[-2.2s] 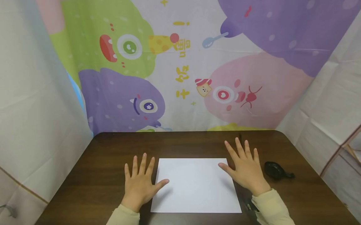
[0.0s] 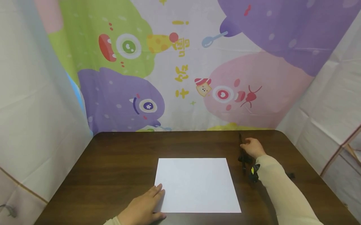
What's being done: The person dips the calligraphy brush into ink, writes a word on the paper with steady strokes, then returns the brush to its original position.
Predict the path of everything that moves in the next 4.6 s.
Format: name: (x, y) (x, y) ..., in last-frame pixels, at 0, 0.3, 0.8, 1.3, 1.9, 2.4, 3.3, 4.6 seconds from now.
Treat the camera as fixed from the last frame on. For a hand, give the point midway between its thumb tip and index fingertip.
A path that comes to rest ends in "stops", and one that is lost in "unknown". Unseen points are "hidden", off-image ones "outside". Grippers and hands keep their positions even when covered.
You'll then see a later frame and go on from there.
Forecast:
dark calligraphy brush: (242, 152) (242, 151) (242, 151) (241, 151) (244, 147) (251, 137) (273, 120) (302, 149)
right hand: (239, 141) (238, 143) (238, 145) (237, 146) (239, 141) (244, 134) (264, 119) (292, 147)

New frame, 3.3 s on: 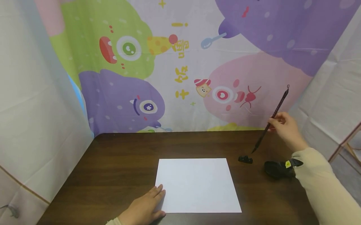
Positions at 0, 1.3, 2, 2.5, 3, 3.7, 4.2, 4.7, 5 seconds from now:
dark calligraphy brush: (271, 120) (301, 148) (302, 148) (305, 145) (302, 135) (260, 120) (226, 120) (198, 130) (191, 134)
right hand: (264, 119) (292, 147) (292, 146) (295, 142) (292, 133) (253, 120) (220, 120) (194, 131) (187, 135)

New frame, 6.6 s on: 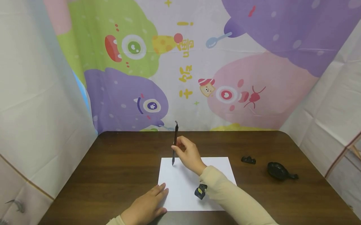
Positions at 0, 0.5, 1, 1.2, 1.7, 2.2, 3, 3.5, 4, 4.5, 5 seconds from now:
dark calligraphy brush: (175, 145) (174, 147) (174, 150) (173, 151) (173, 153) (173, 155) (173, 159) (173, 162) (178, 149) (179, 143) (178, 145)
right hand: (172, 144) (171, 146) (170, 148) (170, 149) (170, 152) (170, 155) (170, 159) (170, 162) (174, 150) (175, 143) (174, 144)

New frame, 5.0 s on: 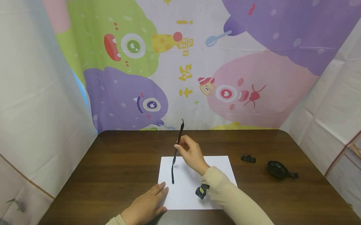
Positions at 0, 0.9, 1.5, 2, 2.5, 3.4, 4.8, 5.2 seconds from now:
dark calligraphy brush: (178, 144) (179, 147) (179, 152) (181, 155) (181, 157) (183, 155) (183, 150) (184, 148)
right hand: (174, 143) (176, 148) (176, 152) (178, 156) (178, 158) (179, 155) (179, 149) (179, 147)

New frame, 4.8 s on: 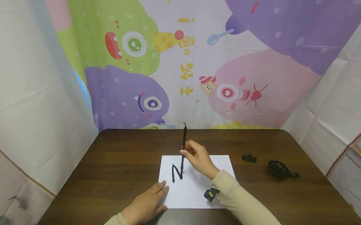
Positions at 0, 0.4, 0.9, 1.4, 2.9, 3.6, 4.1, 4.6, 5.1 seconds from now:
dark calligraphy brush: (184, 149) (184, 147) (184, 145) (184, 142) (187, 147) (188, 151) (188, 154) (189, 156) (191, 156)
right hand: (180, 148) (180, 146) (180, 144) (180, 142) (183, 147) (184, 152) (184, 154) (185, 157) (187, 157)

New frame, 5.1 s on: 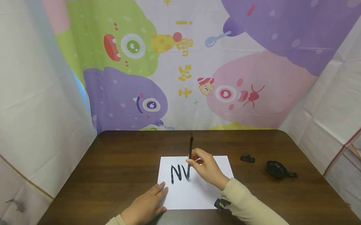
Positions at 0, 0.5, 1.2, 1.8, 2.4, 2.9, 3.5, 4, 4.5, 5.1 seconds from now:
dark calligraphy brush: (190, 157) (193, 153) (192, 152) (192, 150) (192, 147) (192, 144) (194, 142) (196, 143) (195, 145) (195, 147)
right hand: (186, 158) (188, 154) (188, 152) (187, 150) (187, 147) (188, 144) (189, 141) (192, 144) (191, 145) (190, 148)

